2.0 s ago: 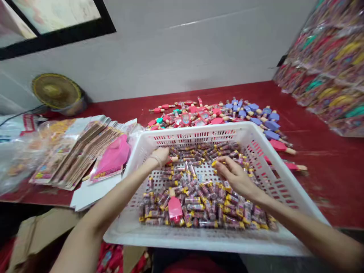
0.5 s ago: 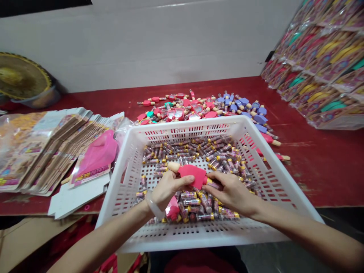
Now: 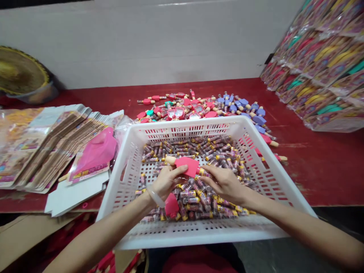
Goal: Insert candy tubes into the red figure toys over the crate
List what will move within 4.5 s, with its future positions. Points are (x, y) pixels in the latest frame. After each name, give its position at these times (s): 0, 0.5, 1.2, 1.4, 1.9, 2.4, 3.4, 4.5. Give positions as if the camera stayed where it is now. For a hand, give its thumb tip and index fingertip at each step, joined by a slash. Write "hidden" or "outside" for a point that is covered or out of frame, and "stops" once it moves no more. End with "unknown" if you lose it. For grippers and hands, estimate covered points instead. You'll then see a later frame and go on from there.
red figure toy: (185, 166) (167, 114) hidden hidden hidden hidden hidden hidden
yellow-capped candy tube: (204, 173) (187, 110) hidden hidden hidden hidden hidden hidden
red figure toy: (171, 205) (171, 205) (189, 173) (191, 184) (196, 193) (184, 143) hidden hidden
yellow-capped candy tube: hidden hidden (206, 172) (208, 186) (210, 194) (203, 139) hidden hidden
left hand: (189, 165)/(190, 166) (174, 113)/(174, 117) (188, 175)/(188, 180) (197, 194)/(187, 196) (197, 200)/(193, 192) (176, 148)/(181, 136) (205, 190)/(200, 188) (127, 272)/(121, 256)
right hand: (202, 177)/(200, 172) (205, 165)/(205, 167) (206, 176)/(202, 174) (208, 183)/(206, 183) (209, 195)/(209, 195) (209, 163)/(210, 142) (197, 191)/(205, 192) unknown

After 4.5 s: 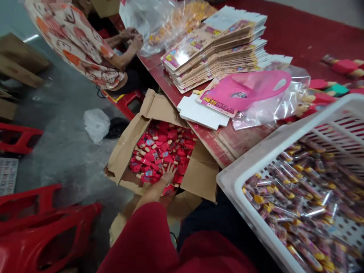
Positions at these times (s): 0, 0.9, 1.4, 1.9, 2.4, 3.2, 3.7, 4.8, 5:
red figure toy: hidden hidden (226, 167) outside outside outside outside hidden hidden
red figure toy: hidden hidden hidden hidden (345, 186) (345, 186) (345, 186) (345, 186) (354, 190)
left hand: (176, 181)/(178, 168) (175, 178)/(177, 171) (243, 197)/(243, 154) outside outside outside outside outside (341, 199)/(342, 179)

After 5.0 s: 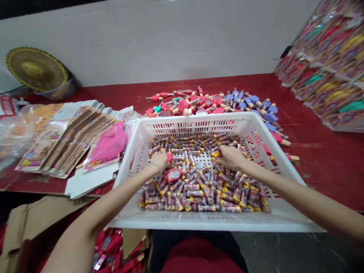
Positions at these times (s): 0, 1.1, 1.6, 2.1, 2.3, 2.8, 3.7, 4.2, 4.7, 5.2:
red figure toy: (169, 157) (200, 178) (197, 184) (192, 178) (194, 182) (193, 182) hidden hidden hidden hidden
yellow-capped candy tube: (217, 154) (212, 181) (211, 186) (208, 178) (211, 184) (209, 183) hidden hidden hidden hidden
red figure toy: (173, 175) (173, 175) (173, 175) (173, 175) (173, 175) (173, 175) (184, 168) (193, 162) (196, 165) (189, 157)
yellow-capped candy tube: hidden hidden hidden hidden hidden hidden (219, 153) (212, 162) (218, 173) (209, 165)
left hand: (175, 162)/(170, 153) (203, 188)/(199, 176) (202, 181)/(199, 190) (196, 187)/(191, 180) (193, 187)/(197, 179) (192, 184)/(197, 177) (183, 178)/(184, 167) (192, 156)/(190, 161) (193, 161)/(192, 163) (187, 155)/(186, 155)
right hand: (219, 157)/(220, 153) (210, 185)/(212, 187) (213, 184)/(210, 183) (207, 181)/(207, 177) (205, 186)/(207, 187) (204, 184)/(210, 193) (219, 152)/(219, 152) (207, 165)/(204, 162) (207, 163)/(212, 183) (207, 165)/(201, 173)

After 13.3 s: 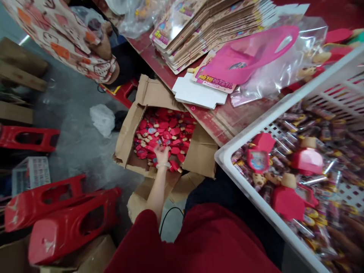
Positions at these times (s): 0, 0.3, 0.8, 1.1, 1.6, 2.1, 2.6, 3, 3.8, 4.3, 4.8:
bunch of red figure toys: hidden (169, 166) (211, 125) outside outside outside outside outside outside outside hidden
left hand: (168, 139)/(159, 134) (175, 153)/(172, 152) (231, 124)/(219, 102) outside outside outside outside outside outside outside outside

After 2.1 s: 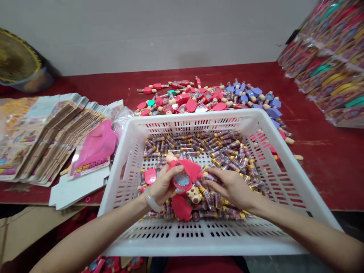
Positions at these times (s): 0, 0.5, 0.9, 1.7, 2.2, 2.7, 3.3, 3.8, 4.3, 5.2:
bunch of red figure toys: (185, 176) (185, 179) (185, 179) (184, 178) (195, 164) hidden hidden hidden hidden hidden
yellow-capped candy tube: (208, 177) (206, 181) (205, 181) (206, 180) (216, 169) hidden hidden hidden hidden hidden
red figure toy: hidden hidden hidden hidden (180, 182) (195, 198) (201, 200) (199, 205) (198, 199) (194, 192)
left hand: (184, 166)/(184, 166) (182, 168)/(186, 168) (184, 170)/(187, 170) (186, 168)/(185, 168) (183, 166)/(172, 144) (202, 209)/(197, 204) (199, 209)/(196, 195) (202, 204)/(195, 221) (204, 210)/(196, 200) (193, 196)/(195, 183)
right hand: (206, 181)/(205, 173) (207, 187)/(202, 175) (207, 186)/(202, 176) (202, 184)/(203, 181) (212, 170)/(209, 164) (213, 187)/(213, 193) (217, 195)/(217, 194) (215, 189)/(214, 193) (214, 187)/(214, 192) (211, 196)/(223, 201)

